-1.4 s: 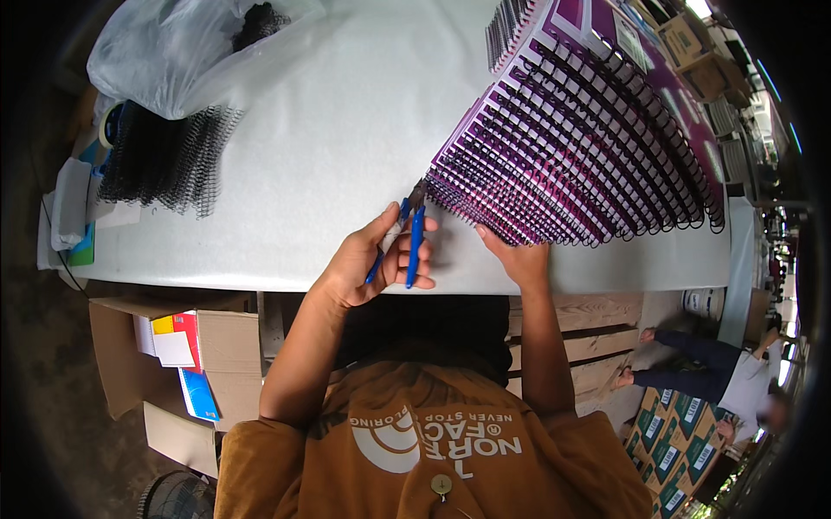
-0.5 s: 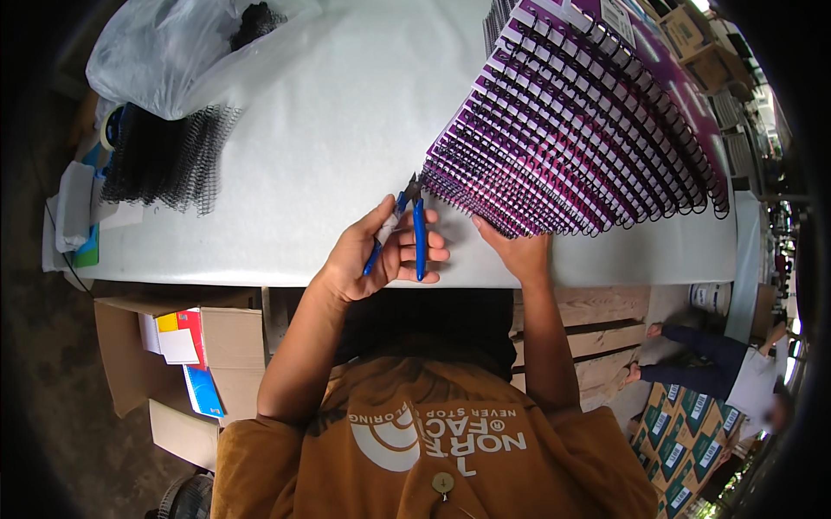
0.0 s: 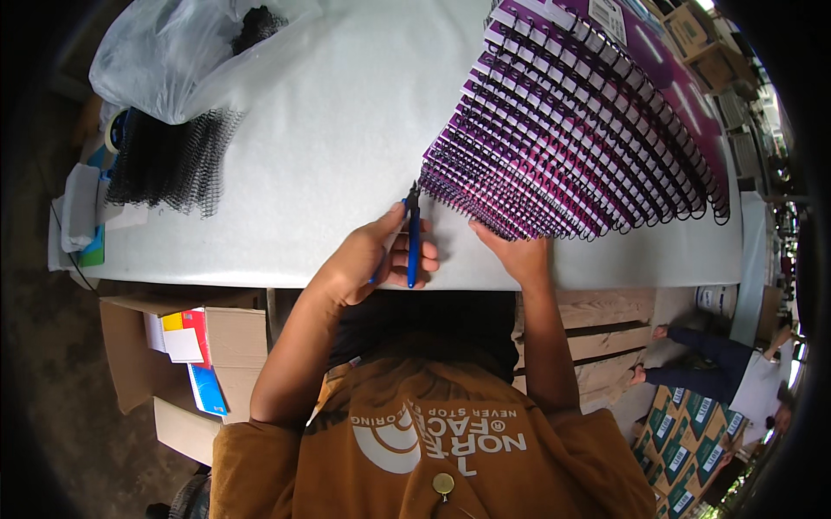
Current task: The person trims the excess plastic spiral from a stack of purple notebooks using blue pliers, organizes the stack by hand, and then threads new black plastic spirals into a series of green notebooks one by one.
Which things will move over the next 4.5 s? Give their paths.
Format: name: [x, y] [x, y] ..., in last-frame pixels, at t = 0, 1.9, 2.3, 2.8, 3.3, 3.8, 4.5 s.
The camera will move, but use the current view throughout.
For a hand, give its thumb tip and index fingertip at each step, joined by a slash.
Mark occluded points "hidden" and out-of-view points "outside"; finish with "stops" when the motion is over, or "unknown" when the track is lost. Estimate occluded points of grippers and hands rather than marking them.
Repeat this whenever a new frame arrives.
blue-handled pliers: [412, 226] [324, 161] [316, 163] stops
stack of purple spiral notebooks: [569, 132] [563, 123] [556, 130] [639, 128] [648, 86] [630, 42] [617, 37]
stack of pink spiral notebooks: [494, 19] [494, 19] [494, 19] [494, 19] [494, 19] outside outside
left hand: [396, 203]/[430, 230] [351, 183]/[327, 153] [468, 197]/[432, 156] [548, 147]/[516, 121] [484, 90]/[461, 72] [463, 11]/[471, 17] [468, 6]/[473, 8]
right hand: [473, 222]/[491, 197] [479, 249]/[504, 191] [477, 240]/[533, 179] [527, 205]/[610, 201] [562, 138]/[633, 149] [559, 92]/[623, 98] [638, 78]/[611, 66]

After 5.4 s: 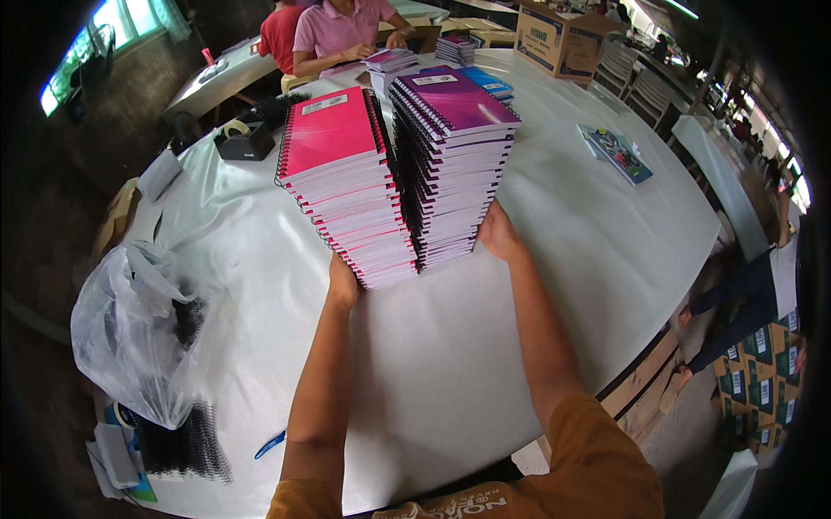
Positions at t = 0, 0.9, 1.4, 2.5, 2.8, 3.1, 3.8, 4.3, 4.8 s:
stack of pink spiral notebooks: [348, 188] [364, 189] [363, 182] [373, 185] [389, 182] stops
left hand: [335, 233]/[354, 228] [306, 130]/[294, 116] [260, 213]/[284, 195] [340, 259]/[339, 251] [411, 379]/[386, 349] [379, 513]/[373, 485] outside outside outside
right hand: [488, 189]/[465, 184] [481, 113]/[448, 86] [515, 176]/[475, 170] [476, 224]/[486, 204] [467, 303]/[487, 258] [415, 451]/[409, 400] outside outside outside

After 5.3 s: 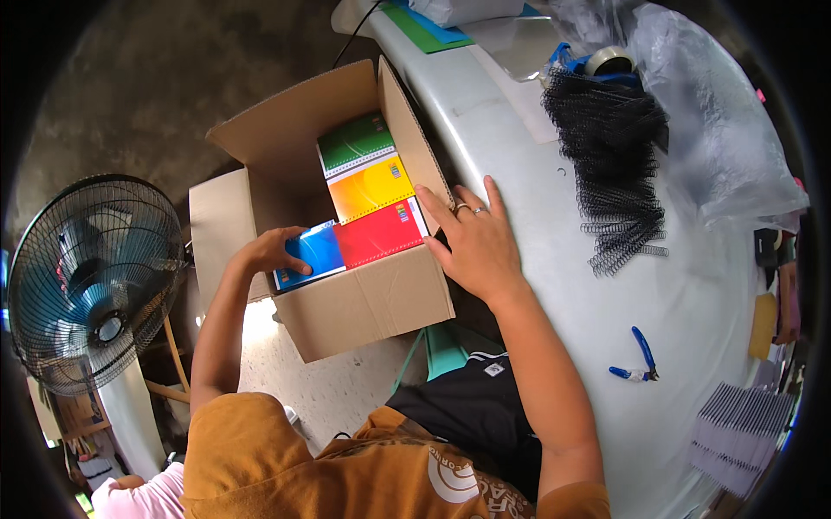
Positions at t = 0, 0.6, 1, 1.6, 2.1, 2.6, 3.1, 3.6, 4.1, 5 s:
stack of unbound green notebooks: [356, 148] [360, 147] [365, 141] [365, 129] [340, 146] [344, 153] [322, 167] [269, 156] [669, 278] [714, 390]
left hand: [307, 275]/[303, 232] [329, 146]/[343, 172] [349, 136]/[363, 154] [359, 119]/[366, 134] [320, 147]/[331, 156] [324, 154]/[342, 166] [298, 162]/[316, 174] [223, 173]/[257, 162] [633, 239]/[642, 246] [714, 329]/[691, 310]
right hand: [431, 237]/[423, 184] [431, 236]/[424, 188] [430, 237]/[418, 187] [428, 240]/[414, 187] [434, 244]/[423, 192] [429, 246]/[417, 191] [434, 244]/[421, 194] [426, 248]/[409, 204] outside [686, 419]/[698, 380]

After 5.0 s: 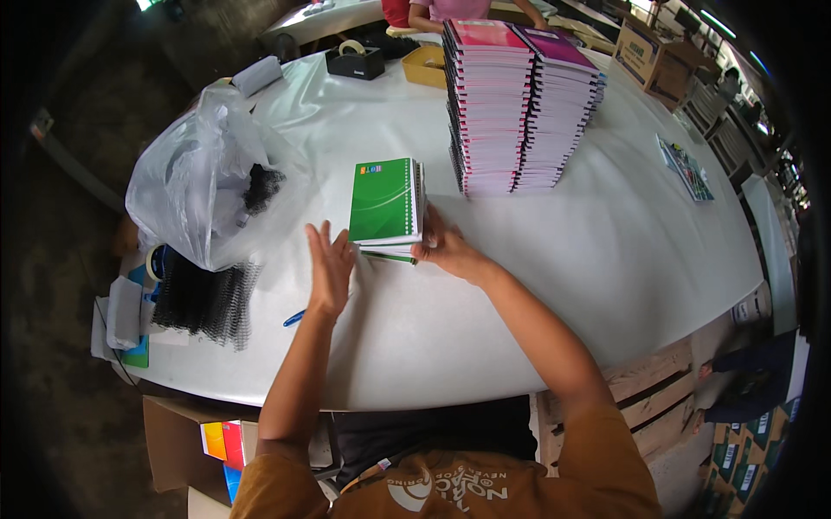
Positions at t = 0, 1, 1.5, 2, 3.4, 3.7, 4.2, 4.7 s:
stack of unbound green notebooks: [387, 208] [370, 225] stops
small green notebook: hidden [402, 275] [395, 333] [394, 336] [382, 386] [381, 401] [371, 400] [380, 408]
black plastic spiral: hidden hidden hidden [244, 317] [315, 353] [338, 379] [331, 379] [347, 388]
left hand: [307, 228]/[330, 224] [393, 306]/[411, 284] [344, 336]/[343, 314] [236, 291]/[231, 286] [376, 432]/[348, 381] [379, 437]/[351, 397] [381, 445]/[354, 393] [398, 433]/[371, 387]
right hand: [409, 251]/[414, 206] [446, 257]/[424, 254] [405, 341]/[394, 329] [405, 338]/[392, 318] [385, 389]/[370, 369] [387, 401]/[368, 384] [370, 410]/[355, 387] [381, 404]/[366, 377]

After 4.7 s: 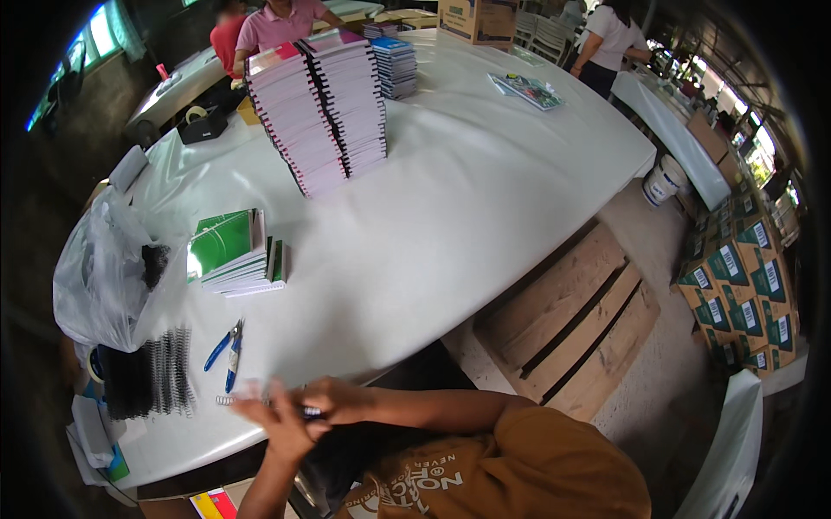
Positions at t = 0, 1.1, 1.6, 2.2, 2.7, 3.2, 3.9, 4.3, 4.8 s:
small green notebook: [301, 411] [311, 371] [373, 245] [358, 260] stops
small green notebook: hidden hidden [212, 248] [304, 334] [307, 342] [307, 335] [304, 339] [311, 341] [299, 385]
black plastic spiral: [262, 404] [302, 339] [368, 223] [353, 238] stops
black plastic spiral: hidden hidden hidden [168, 363] [289, 380] [243, 365] [232, 376] [241, 355] [240, 380]
left hand: [338, 432]/[284, 395] [275, 353]/[269, 350] [222, 273]/[220, 259] [167, 352]/[162, 357] [272, 370]/[267, 342] [249, 351]/[259, 368] [242, 344]/[247, 358] [258, 362]/[250, 346] [320, 425]/[265, 390]
right hand: [305, 410]/[275, 388] [297, 353]/[296, 341] [334, 293]/[342, 257] [315, 334]/[308, 324] [313, 341]/[304, 328] [318, 336]/[304, 324] [318, 346]/[301, 333] [317, 348]/[302, 335] [315, 389]/[287, 373]

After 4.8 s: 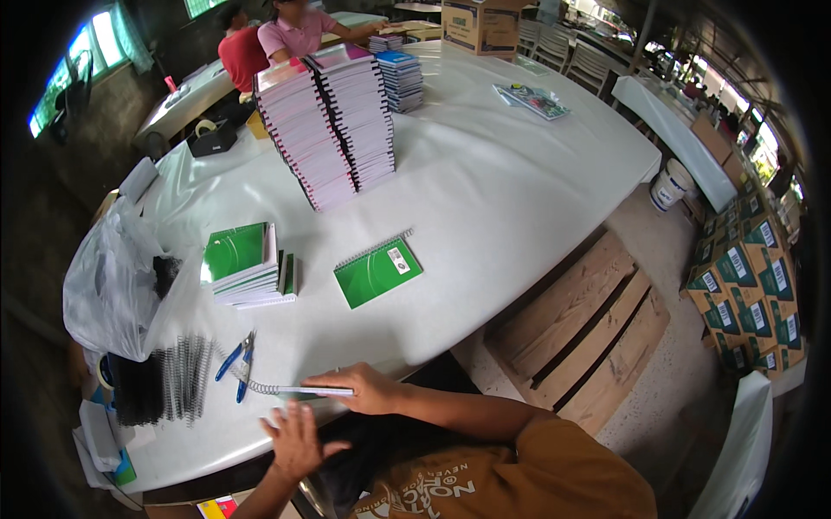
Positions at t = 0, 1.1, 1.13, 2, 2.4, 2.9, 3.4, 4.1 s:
small green notebook: [316, 392] [302, 401] [303, 405] [349, 341] [346, 350] [356, 342] [383, 252] [378, 270]
black plastic spiral: [257, 385] [280, 396] [280, 400] [351, 315] [355, 322] [374, 325] [403, 290] [370, 296]
left hand: [334, 432]/[282, 395] [355, 447]/[310, 407] [360, 451]/[318, 414] [308, 333]/[314, 317] [309, 336]/[311, 321] [324, 354]/[319, 344] [339, 307]/[327, 275] [276, 289]/[269, 272]
right hand: [331, 396]/[305, 380] [315, 413]/[290, 393] [314, 413]/[290, 392] [333, 330]/[337, 319] [329, 338]/[330, 323] [342, 349]/[348, 333] [407, 239]/[413, 223] [375, 285]/[376, 272]

